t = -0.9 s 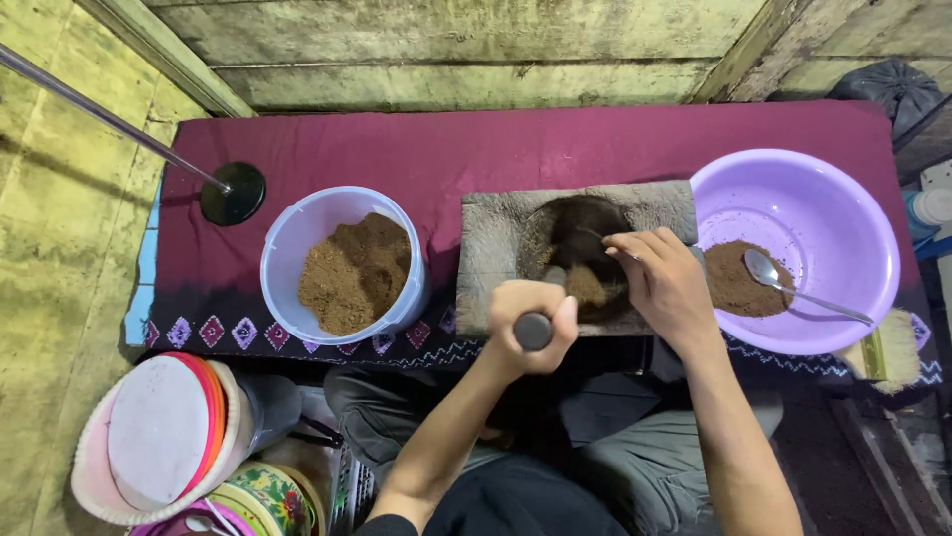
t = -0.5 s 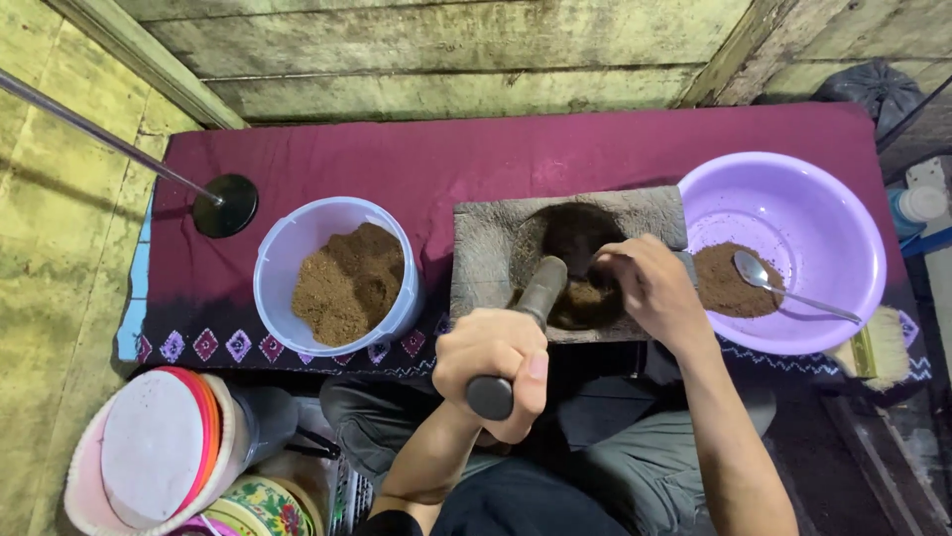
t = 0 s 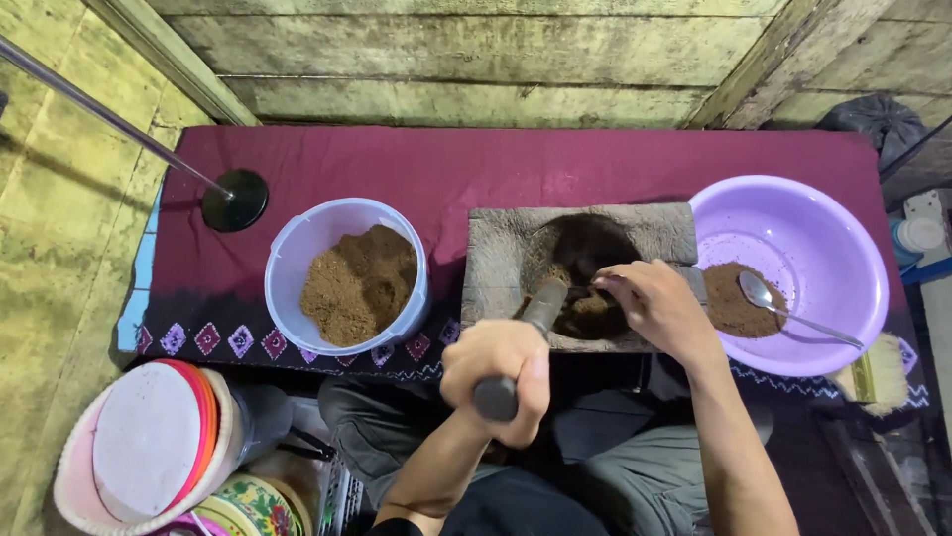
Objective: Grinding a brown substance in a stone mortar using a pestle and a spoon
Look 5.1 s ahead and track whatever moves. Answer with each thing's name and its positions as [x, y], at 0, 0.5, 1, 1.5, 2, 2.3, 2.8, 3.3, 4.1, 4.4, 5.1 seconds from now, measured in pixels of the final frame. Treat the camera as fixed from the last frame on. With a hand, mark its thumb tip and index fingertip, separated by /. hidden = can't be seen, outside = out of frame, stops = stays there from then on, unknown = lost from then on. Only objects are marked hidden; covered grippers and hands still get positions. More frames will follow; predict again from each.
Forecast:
dark gray pestle: [531, 328] [533, 332] [543, 332] [525, 319] [537, 315] [531, 333] [530, 322] [539, 319] [521, 330] [543, 321] [534, 294]
small dark spoon: [598, 287] [598, 277] [605, 287] [613, 284] [615, 258] [611, 274] [602, 286] [595, 277] [614, 266] [599, 283] [615, 286]
left hand: [545, 347]/[526, 385] [554, 347]/[502, 393] [566, 317]/[547, 359] [543, 301]/[526, 341] [567, 323]/[554, 349] [567, 365]/[542, 397] [563, 356]/[533, 388] [567, 313]/[543, 353] [539, 337]/[522, 368] [571, 307]/[548, 343] [549, 271]/[530, 311]
right hand: [610, 278]/[605, 277] [602, 278]/[595, 278] [602, 279]/[601, 286] [613, 270]/[613, 273] [620, 259]/[619, 261] [620, 266]/[616, 268] [609, 277]/[604, 280] [606, 275]/[598, 278] [624, 266]/[617, 264] [617, 274]/[607, 281] [622, 279]/[620, 277]

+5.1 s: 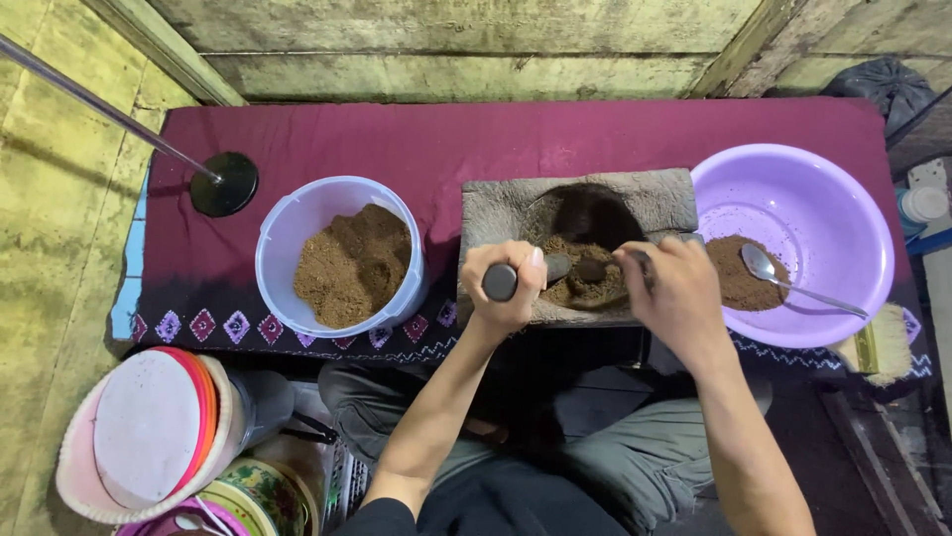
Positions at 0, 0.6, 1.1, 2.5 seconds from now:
small dark spoon: [613, 265] [610, 263] [617, 245] [597, 244]
left hand: [546, 250]/[525, 291] [526, 253]/[515, 297] [527, 263]/[513, 308] [524, 283]/[509, 304]
right hand: [620, 258]/[618, 256] [626, 259]/[618, 256] [625, 245]/[624, 244] [605, 243]/[596, 235]

